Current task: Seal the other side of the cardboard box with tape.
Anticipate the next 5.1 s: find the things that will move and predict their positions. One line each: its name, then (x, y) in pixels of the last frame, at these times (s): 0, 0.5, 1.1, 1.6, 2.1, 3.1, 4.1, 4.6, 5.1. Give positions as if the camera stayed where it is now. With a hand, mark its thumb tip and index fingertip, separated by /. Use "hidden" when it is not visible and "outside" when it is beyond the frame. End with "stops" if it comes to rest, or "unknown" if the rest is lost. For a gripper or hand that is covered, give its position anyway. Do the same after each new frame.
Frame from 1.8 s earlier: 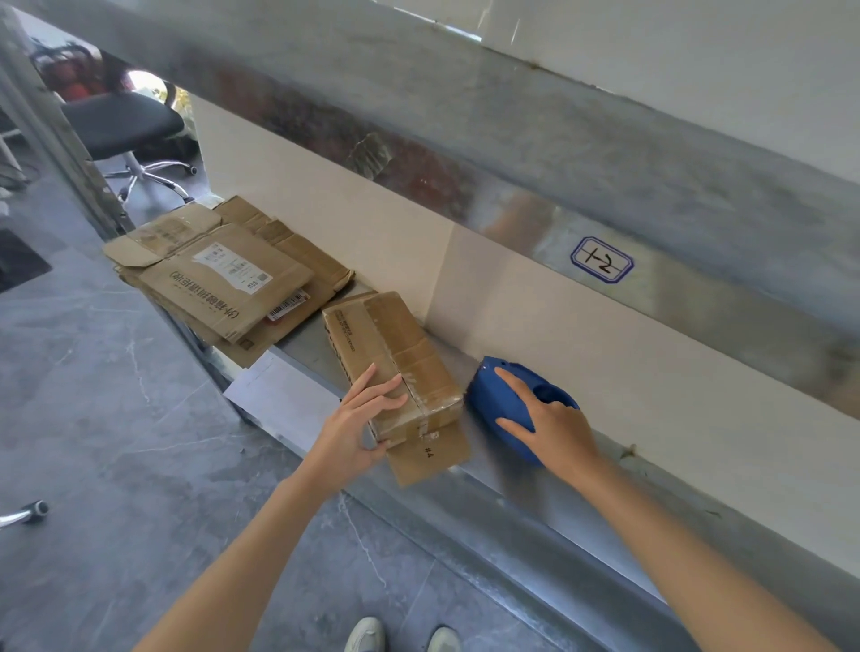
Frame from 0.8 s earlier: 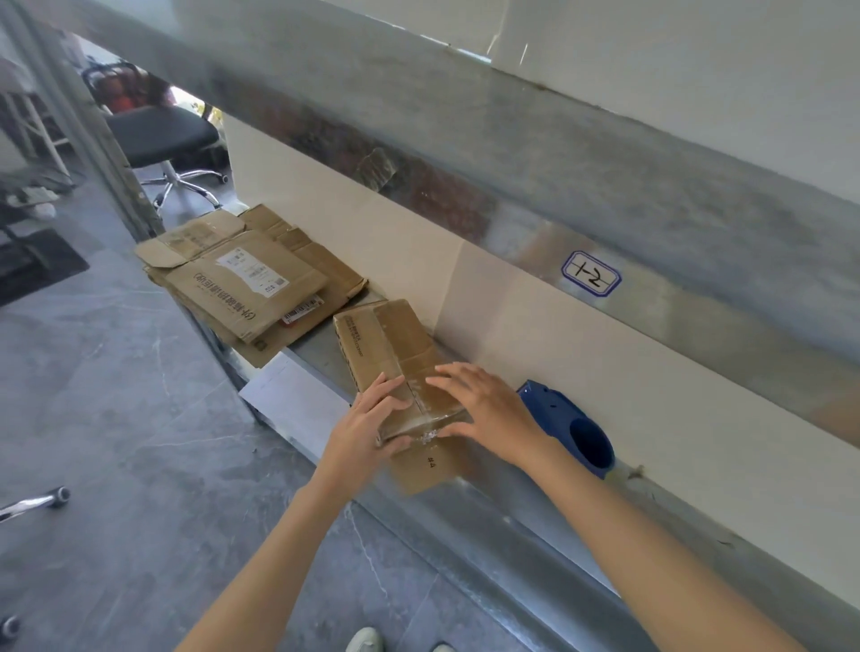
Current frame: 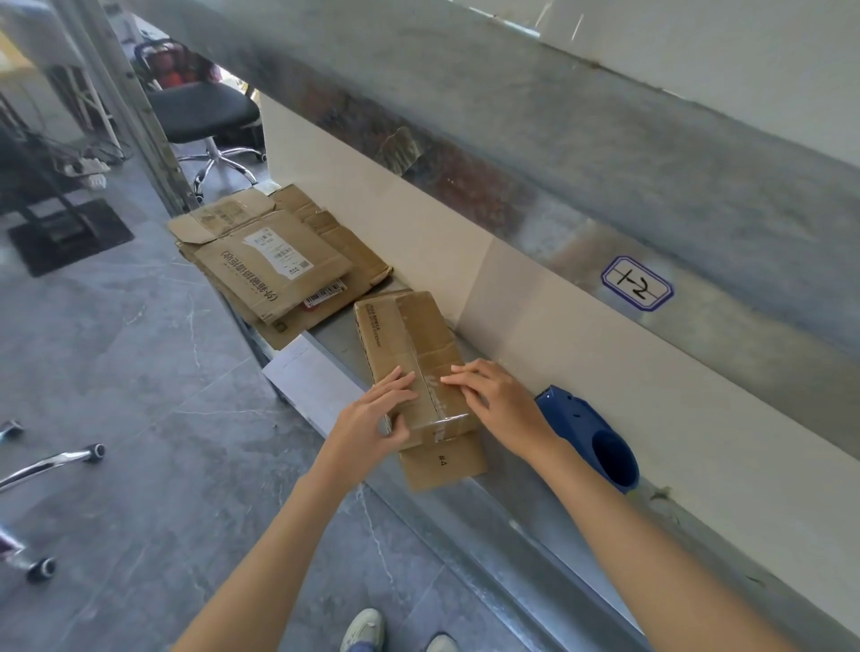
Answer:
left hand: (399, 418)/(418, 396) (396, 423)/(414, 391) (386, 422)/(411, 395) (405, 420)/(414, 393) (419, 434)/(412, 396) (406, 443)/(412, 394) (417, 417)/(414, 394) (383, 351)/(383, 292) (395, 365)/(375, 318)
right hand: (464, 388)/(446, 377) (477, 397)/(454, 379) (478, 394)/(453, 377) (451, 408)/(449, 374) (444, 428)/(448, 380) (474, 420)/(449, 378) (440, 414)/(448, 382) (442, 410)/(450, 364) (415, 403)/(494, 372)

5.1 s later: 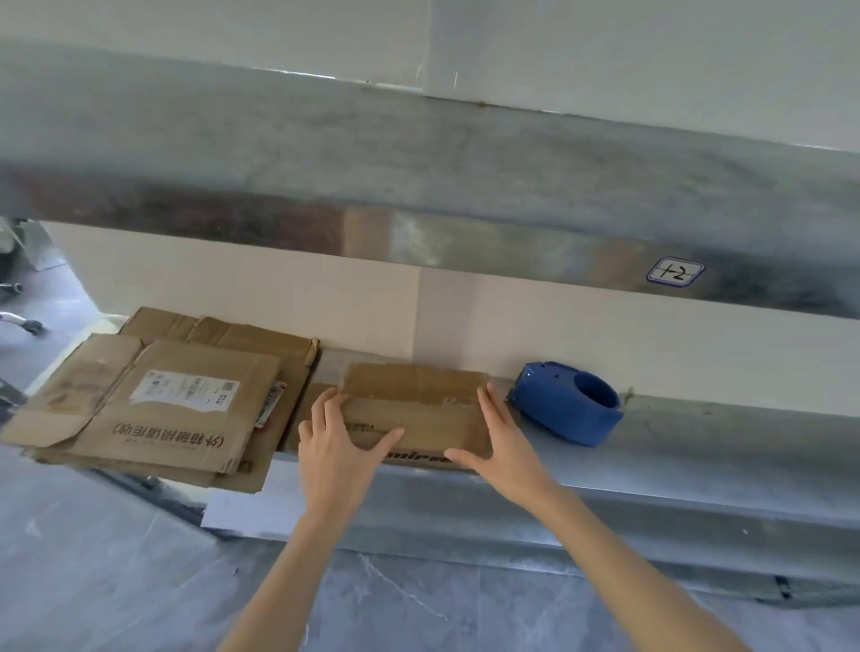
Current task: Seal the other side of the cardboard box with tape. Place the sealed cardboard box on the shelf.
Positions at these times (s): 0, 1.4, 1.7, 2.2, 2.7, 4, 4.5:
brown Kasimir cardboard box: (414, 415) (417, 398) (411, 381) (412, 389) (421, 401) (482, 334) (653, 349)
left hand: (401, 428)/(346, 396) (362, 449)/(334, 419) (349, 433)/(315, 384) (341, 427)/(308, 383) (355, 485)/(318, 401) (461, 413)/(411, 332) (758, 434)/(700, 352)
right hand: (445, 450)/(481, 380) (464, 451)/(493, 412) (477, 412)/(500, 394) (480, 438)/(499, 387) (479, 388)/(498, 391) (580, 388)/(614, 342) outside

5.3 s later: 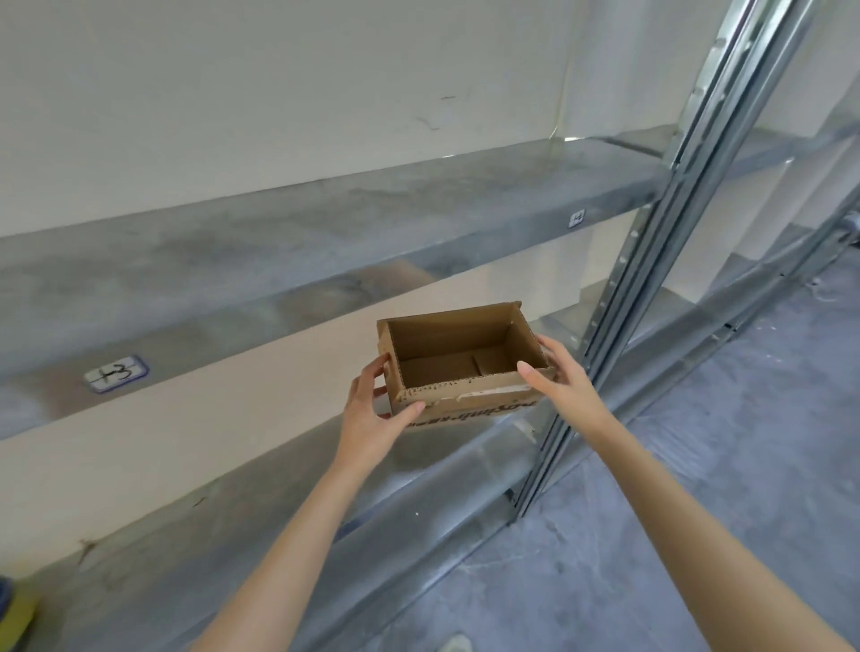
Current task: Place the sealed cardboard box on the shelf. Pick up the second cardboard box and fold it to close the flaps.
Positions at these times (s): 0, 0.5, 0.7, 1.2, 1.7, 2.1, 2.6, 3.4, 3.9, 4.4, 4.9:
brown Kasimir cardboard box: (462, 364) (497, 368) (489, 374) (466, 373) (475, 353) (475, 353) hidden hidden hidden hidden hidden
left hand: (425, 399)/(388, 354) (498, 358)/(463, 327) (507, 360)/(471, 336) (509, 357)/(489, 341) (414, 394)/(374, 364) (136, 649)/outside unknown
right hand: (517, 362)/(526, 333) (564, 328)/(565, 311) (565, 324)/(565, 309) (563, 315)/(558, 293) (462, 337)/(444, 311) (240, 490)/(205, 447) outside unknown

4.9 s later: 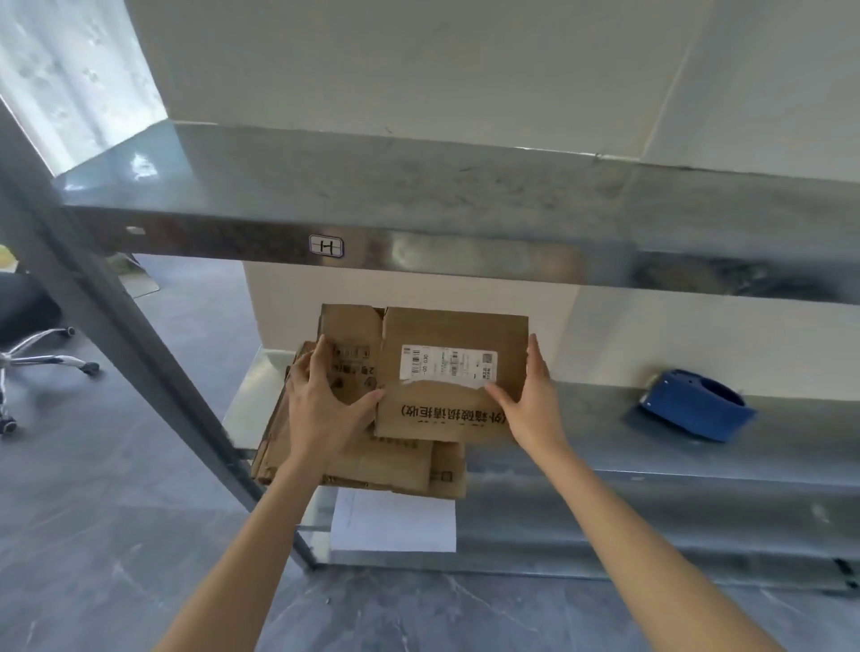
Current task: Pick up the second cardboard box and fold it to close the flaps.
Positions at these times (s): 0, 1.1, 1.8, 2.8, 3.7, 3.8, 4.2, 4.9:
brown cardboard box with white shipping label: (423, 372) (630, 399) (624, 397) (591, 401) (576, 397) (576, 397) (604, 424) (607, 427)
left hand: (380, 389)/(323, 336) (587, 421)/(562, 368) (586, 413)/(575, 384) (540, 394)/(543, 375) (522, 385)/(525, 367) (524, 388)/(526, 370) (553, 413)/(551, 396) (557, 414)/(556, 400)
right hand: (484, 382)/(532, 334) (672, 407)/(691, 368) (670, 402)/(672, 372) (640, 391)/(627, 367) (620, 386)/(608, 361) (621, 388)/(609, 363) (649, 414)/(636, 392) (619, 415)/(602, 397)

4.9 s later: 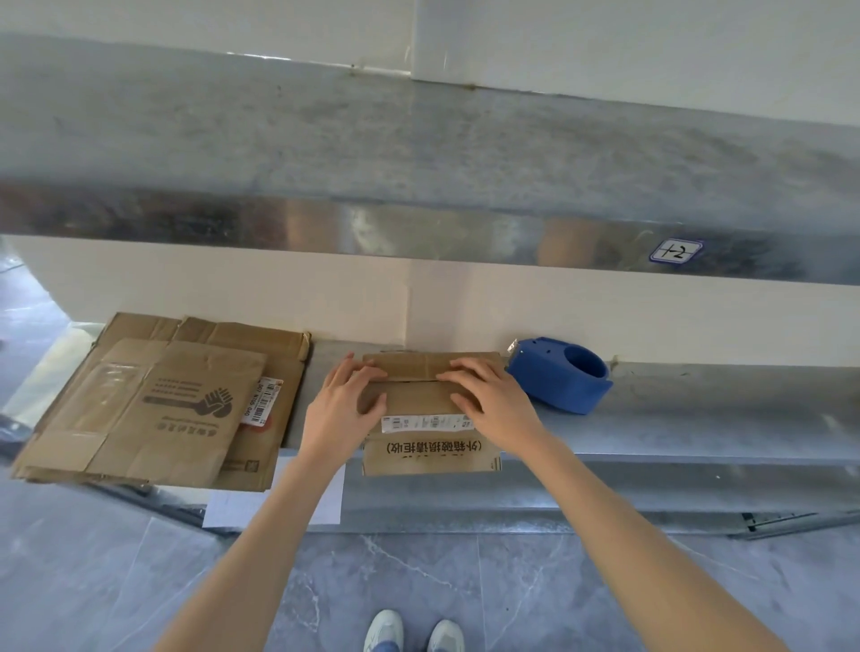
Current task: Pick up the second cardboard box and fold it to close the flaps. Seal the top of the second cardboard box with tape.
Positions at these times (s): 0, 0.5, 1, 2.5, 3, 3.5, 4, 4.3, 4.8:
blue tape dispenser: (559, 374) (556, 371) (554, 379) (464, 370) (462, 365) (467, 364) (463, 371) (477, 366) (506, 378)
brown cardboard box with white shipping label: (427, 409) (446, 407) (463, 403) (441, 419) (441, 409) (447, 403) stops
left hand: (384, 394)/(386, 377) (399, 402)/(395, 383) (412, 401)/(408, 380) (396, 405)/(394, 382) (402, 392)/(400, 368) (392, 348)/(399, 331) (391, 356)/(411, 346) (382, 347)/(387, 344) (391, 372)/(383, 350)
right hand: (453, 392)/(441, 372) (540, 370)/(549, 344) (549, 391)/(547, 348) (450, 377)/(433, 327) (449, 371)/(432, 327) (453, 382)/(441, 325) (456, 391)/(438, 334) (473, 381)/(452, 328) (491, 373)/(474, 329)

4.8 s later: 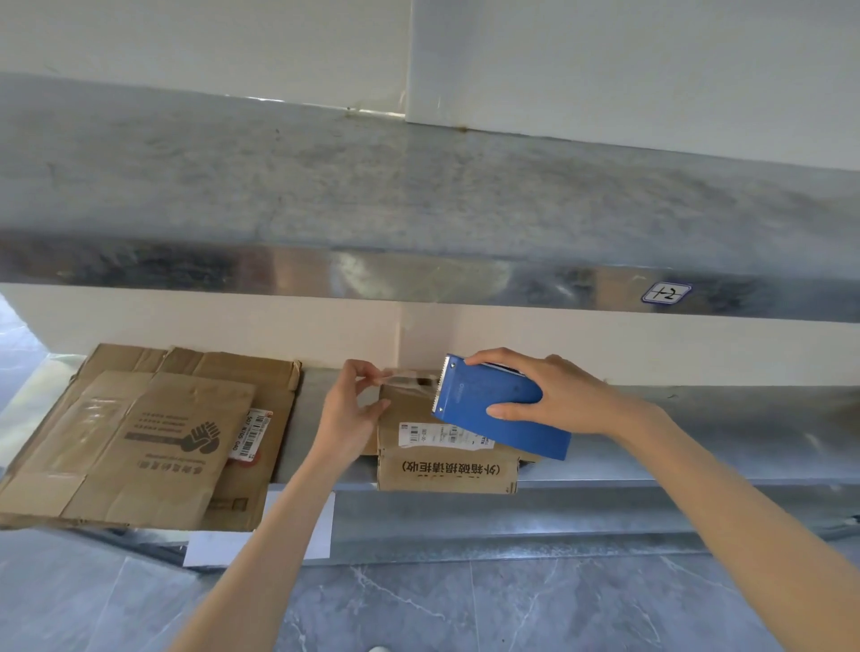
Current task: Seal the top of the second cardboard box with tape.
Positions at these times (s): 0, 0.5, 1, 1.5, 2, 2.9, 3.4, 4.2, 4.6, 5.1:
blue tape dispenser: (500, 407) (489, 406) (480, 403) (480, 403) (479, 404) (480, 413) (545, 415) (615, 415) (598, 423) (576, 431)
brown cardboard box with white shipping label: (447, 430) (447, 430) (447, 430) (447, 430) (441, 443) (449, 449) (492, 453) (526, 447) (520, 445) (515, 448)
left hand: (385, 402)/(376, 380) (378, 417)/(368, 395) (379, 418)/(367, 407) (366, 415)/(366, 422) (373, 417)/(362, 424) (446, 457)/(413, 385) (447, 463)/(416, 388) (446, 466)/(413, 390) (445, 464)/(414, 390) (448, 464)/(422, 390)
right hand: (486, 405)/(469, 360) (469, 401)/(456, 373) (451, 401)/(440, 378) (453, 402)/(439, 378) (452, 403)/(438, 378) (453, 404)/(441, 381) (520, 410)/(497, 385) (596, 416)/(567, 389) (573, 420)/(545, 396) (549, 432)/(523, 403)

